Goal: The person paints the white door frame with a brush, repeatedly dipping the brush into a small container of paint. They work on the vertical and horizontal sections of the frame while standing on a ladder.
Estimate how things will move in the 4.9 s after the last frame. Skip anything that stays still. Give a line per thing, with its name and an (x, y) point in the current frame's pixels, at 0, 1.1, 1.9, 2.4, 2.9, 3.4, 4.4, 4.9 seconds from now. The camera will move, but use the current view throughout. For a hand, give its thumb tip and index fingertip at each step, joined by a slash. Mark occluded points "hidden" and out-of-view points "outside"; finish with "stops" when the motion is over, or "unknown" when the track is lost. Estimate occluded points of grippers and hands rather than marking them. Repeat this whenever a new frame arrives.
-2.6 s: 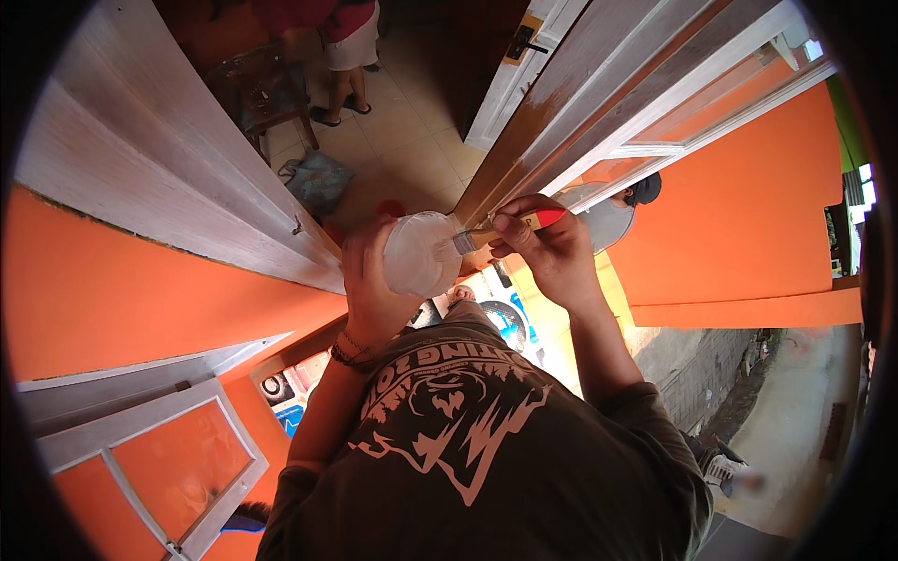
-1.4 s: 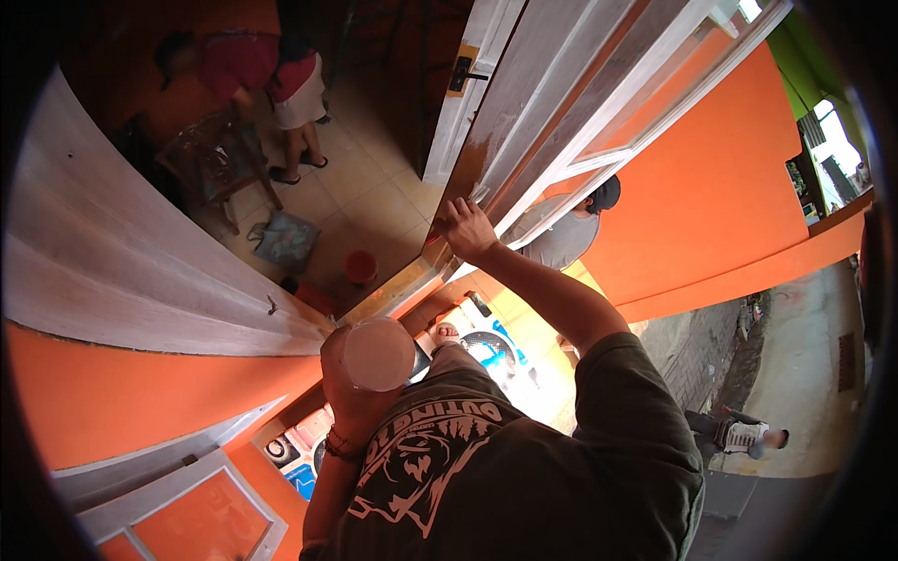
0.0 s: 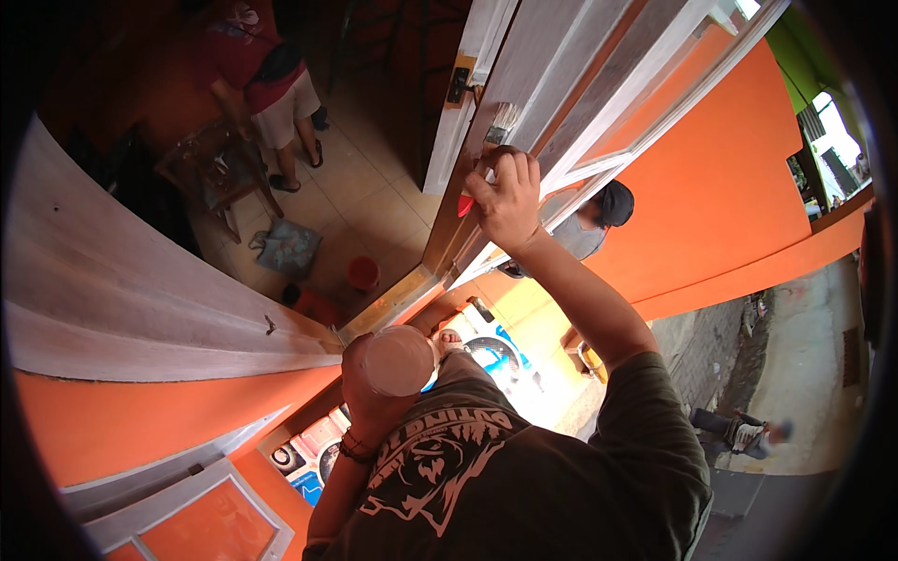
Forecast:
clear plastic paint cup: (397, 360) (378, 355) (384, 353) (387, 364) (392, 346) (396, 329) (394, 337) (398, 337)
paintbrush with red-tipped handle: (485, 160) (478, 187) (484, 196) (448, 242) (461, 245) (472, 318) (438, 306) (438, 332)
left hand: (421, 378)/(371, 337) (405, 371)/(358, 330) (412, 367)/(362, 327) (414, 379)/(359, 338) (416, 364)/(363, 321) (415, 341)/(362, 298) (406, 342)/(363, 308) (401, 343)/(367, 312)
right hand: (469, 194)/(463, 178) (469, 200)/(462, 192) (482, 208)/(468, 195) (451, 246)/(445, 240) (463, 243)/(456, 233) (466, 330)/(468, 311) (421, 317)/(429, 302) (436, 347)/(426, 337)

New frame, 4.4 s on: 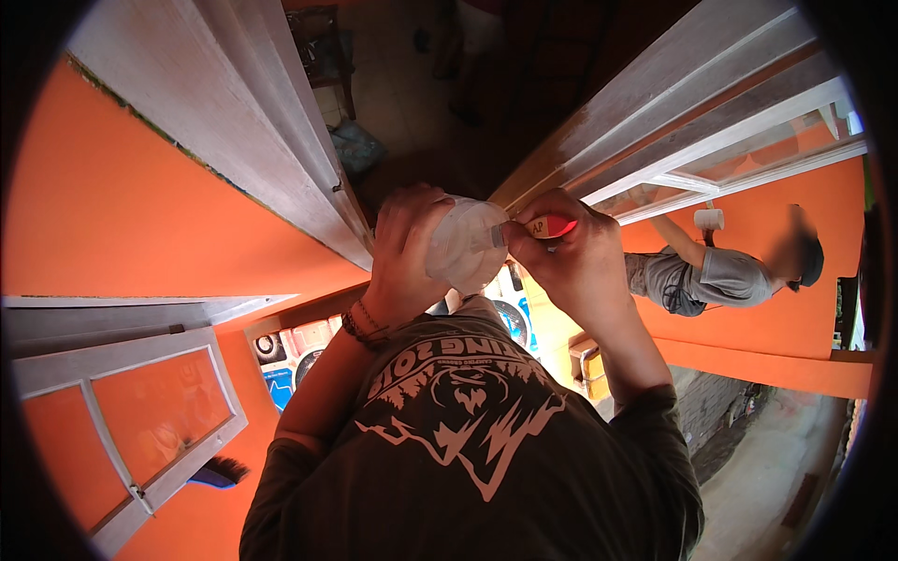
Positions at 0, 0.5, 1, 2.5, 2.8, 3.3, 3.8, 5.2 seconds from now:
clear plastic paint cup: (466, 245) (468, 248) (464, 247) (447, 270) (431, 284) (436, 283) (434, 286) (429, 287)
paintbrush with red-tipped handle: (530, 229) (524, 253) (519, 234) (583, 141) (555, 152) (589, 123) (510, 175) (586, 119)
left hand: (471, 258)/(452, 201) (464, 258)/(452, 207) (463, 256)/(448, 206) (459, 296)/(430, 240) (450, 305)/(412, 256) (455, 305)/(417, 256) (451, 310)/(419, 256) (446, 304)/(419, 258)
right hand: (510, 232)/(523, 221) (514, 268)/(511, 252) (502, 240)/(512, 230) (569, 160)/(568, 142) (530, 183)/(532, 169) (571, 143)/(562, 111) (510, 180)/(504, 164) (543, 148)/(548, 133)

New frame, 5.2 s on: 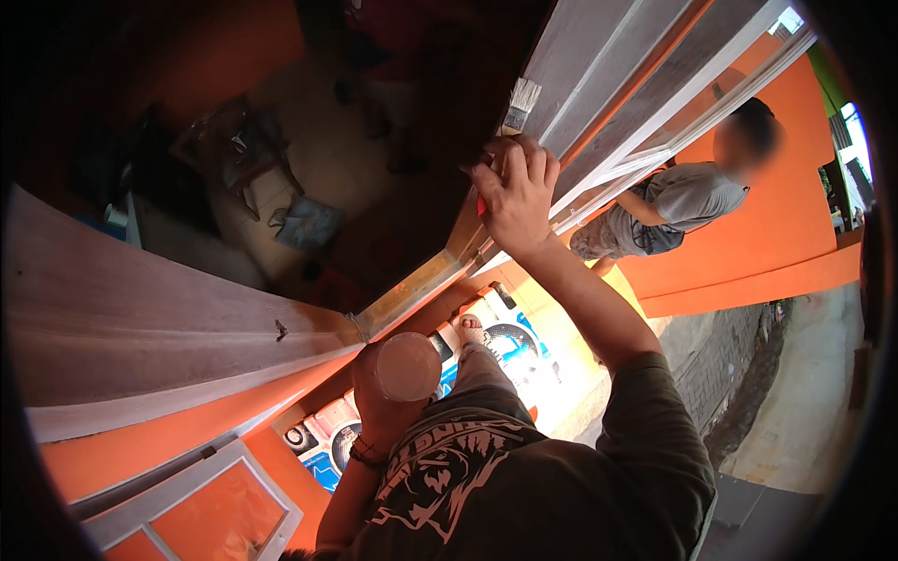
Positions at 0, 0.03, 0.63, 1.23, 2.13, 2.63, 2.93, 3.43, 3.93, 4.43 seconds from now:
clear plastic paint cup: (407, 367) (407, 368) (407, 365) (407, 363) (419, 354) (423, 350) (419, 350) (411, 349) (412, 352) (417, 354)
paintbrush with red-tipped handle: (504, 143) (504, 136) (493, 192) (492, 208) (506, 191) (546, 129) (501, 199) (504, 297) (535, 325) (527, 211)
left hand: (429, 376)/(387, 346) (429, 375)/(388, 346) (430, 377)/(385, 343) (429, 374)/(385, 339) (441, 372)/(394, 328) (441, 366)/(400, 328) (442, 369)/(392, 327) (438, 369)/(389, 326) (436, 371)/(386, 328) (441, 373)/(395, 330)
right hand: (470, 193)/(469, 175) (475, 173)/(474, 154) (483, 211)/(474, 199) (491, 222)/(478, 209) (484, 228)/(474, 213) (542, 152)/(521, 128) (493, 235)/(483, 225) (498, 303)/(500, 297) (529, 322)/(532, 322) (526, 214)/(522, 204)

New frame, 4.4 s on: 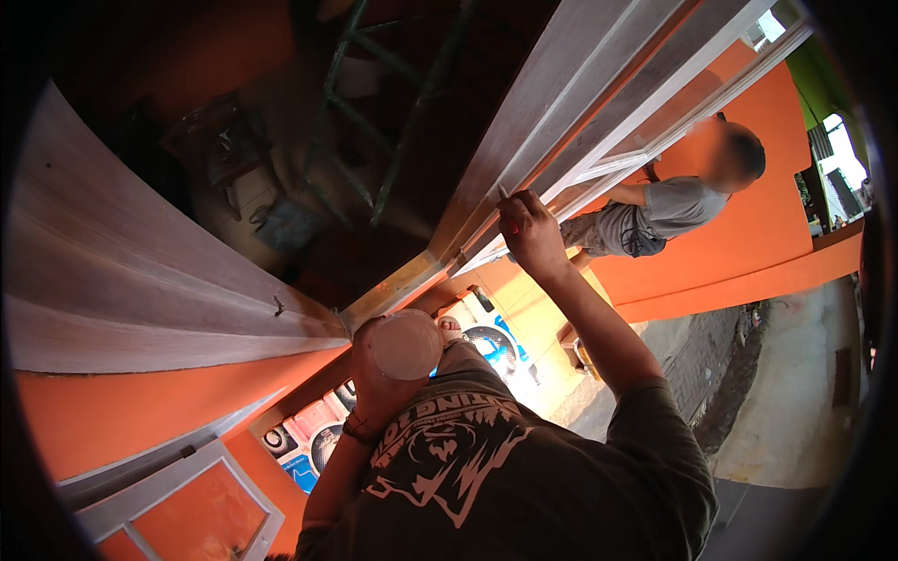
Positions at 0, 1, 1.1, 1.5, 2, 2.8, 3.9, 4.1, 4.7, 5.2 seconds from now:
clear plastic paint cup: (406, 345) (409, 348) (410, 347) (410, 346) (406, 345) (401, 359) (431, 369) (439, 359) (442, 358) (447, 355)
paintbrush with red-tipped handle: (509, 210) (523, 207) (544, 195) (555, 192) (554, 190) (420, 298) (443, 305) (452, 287) (445, 297) (438, 307)
left hand: (429, 364)/(385, 320) (428, 367)/(385, 323) (428, 367)/(386, 323) (431, 366)/(387, 322) (429, 364)/(385, 322) (448, 367)/(380, 333) (479, 364)/(389, 368) (485, 358)/(397, 357) (480, 355)/(398, 363) (486, 355)/(405, 357)
right hand: (509, 213)/(505, 203) (517, 214)/(514, 199) (533, 203)/(534, 186) (543, 194)/(544, 179) (543, 190)/(546, 178) (405, 303)/(404, 298) (419, 291)/(420, 285) (414, 273)/(415, 267) (412, 285)/(399, 293) (426, 272)/(418, 269)

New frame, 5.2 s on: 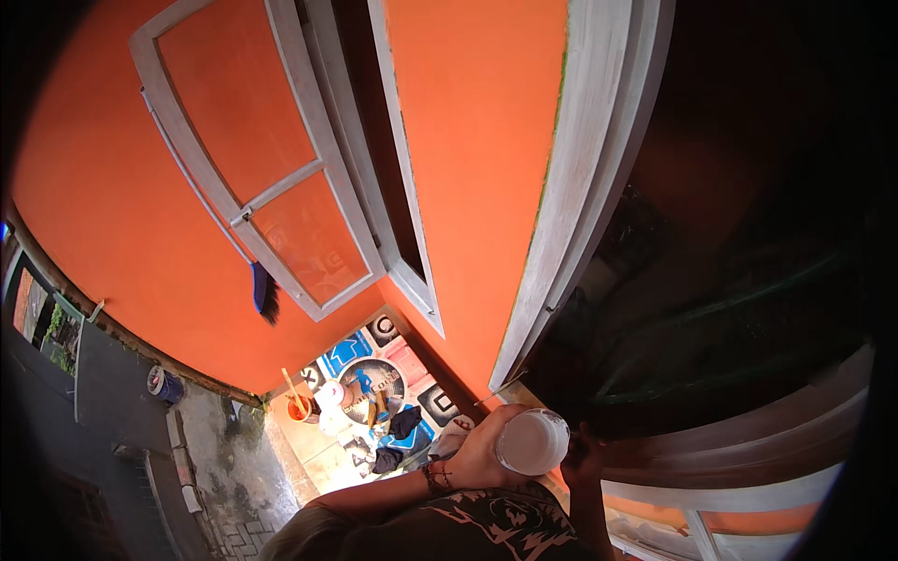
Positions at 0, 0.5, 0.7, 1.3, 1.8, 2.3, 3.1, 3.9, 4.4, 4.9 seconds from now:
clear plastic paint cup: (533, 442) (532, 430) (530, 423) (494, 412) (508, 419) (544, 431) (558, 440) (537, 448) (521, 443) (441, 426)
paintbrush with red-tipped handle: (548, 451) (538, 446) (551, 441) outside outside outside outside outside (556, 524) (542, 537)
left hand: (533, 475)/(530, 408) (533, 470)/(544, 406) (527, 462)/(549, 399) (473, 447)/(522, 391) (492, 456)/(534, 394) (536, 464)/(572, 406) (557, 476)/(581, 415) (539, 480)/(548, 395) (522, 471)/(530, 407) (464, 458)/(439, 396)
right hand: (578, 433)/(579, 426) (535, 437)/(536, 440) (560, 435)/(558, 438) outside outside outside outside (556, 560)/(559, 558) (553, 525)/(553, 522) (545, 525)/(545, 528)

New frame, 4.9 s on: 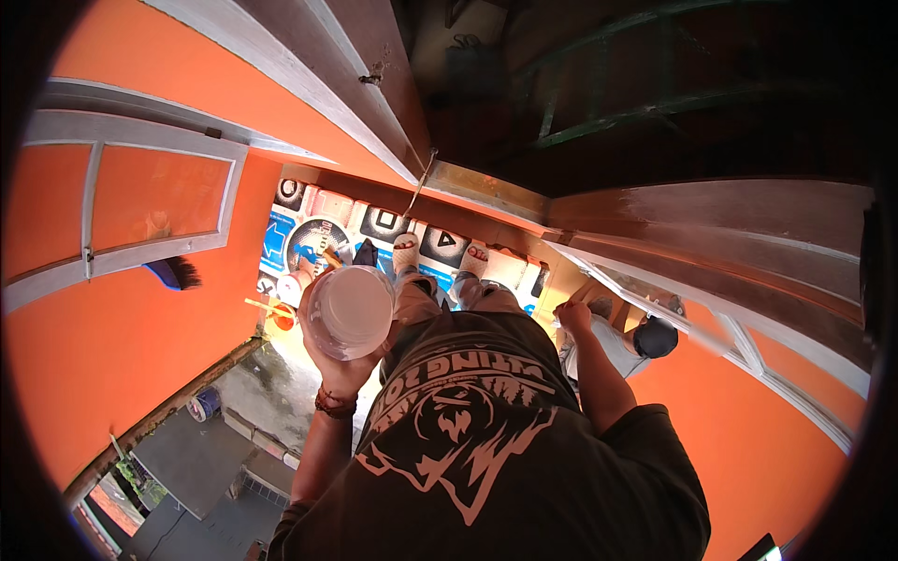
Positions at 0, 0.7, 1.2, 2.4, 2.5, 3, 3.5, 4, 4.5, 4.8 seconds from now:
clear plastic paint cup: (349, 311) (378, 299) (392, 282) (388, 347) (378, 349) (355, 380) (357, 398) (351, 372) (372, 376) (345, 371)
paintbrush with red-tipped handle: (558, 323) (557, 306) (571, 317) (571, 316) (572, 315) (570, 307) (570, 303) (554, 302) hidden hidden
left hand: (402, 330)/(322, 277) (428, 323)/(346, 255) (438, 306)/(379, 236) (419, 357)/(386, 270) (404, 368)/(372, 278) (367, 424)/(343, 323) (373, 430)/(349, 344) (373, 423)/(348, 317) (390, 425)/(376, 320) (367, 425)/(346, 315)
right hand: (554, 308)/(557, 310) (557, 303)/(559, 302) (558, 316)/(557, 318) (557, 315)/(557, 315) (559, 312)/(559, 312) (567, 303)/(570, 301) (568, 298)/(571, 296) (559, 293)/(559, 295) (549, 292)/(554, 292) (547, 291)/(553, 290)

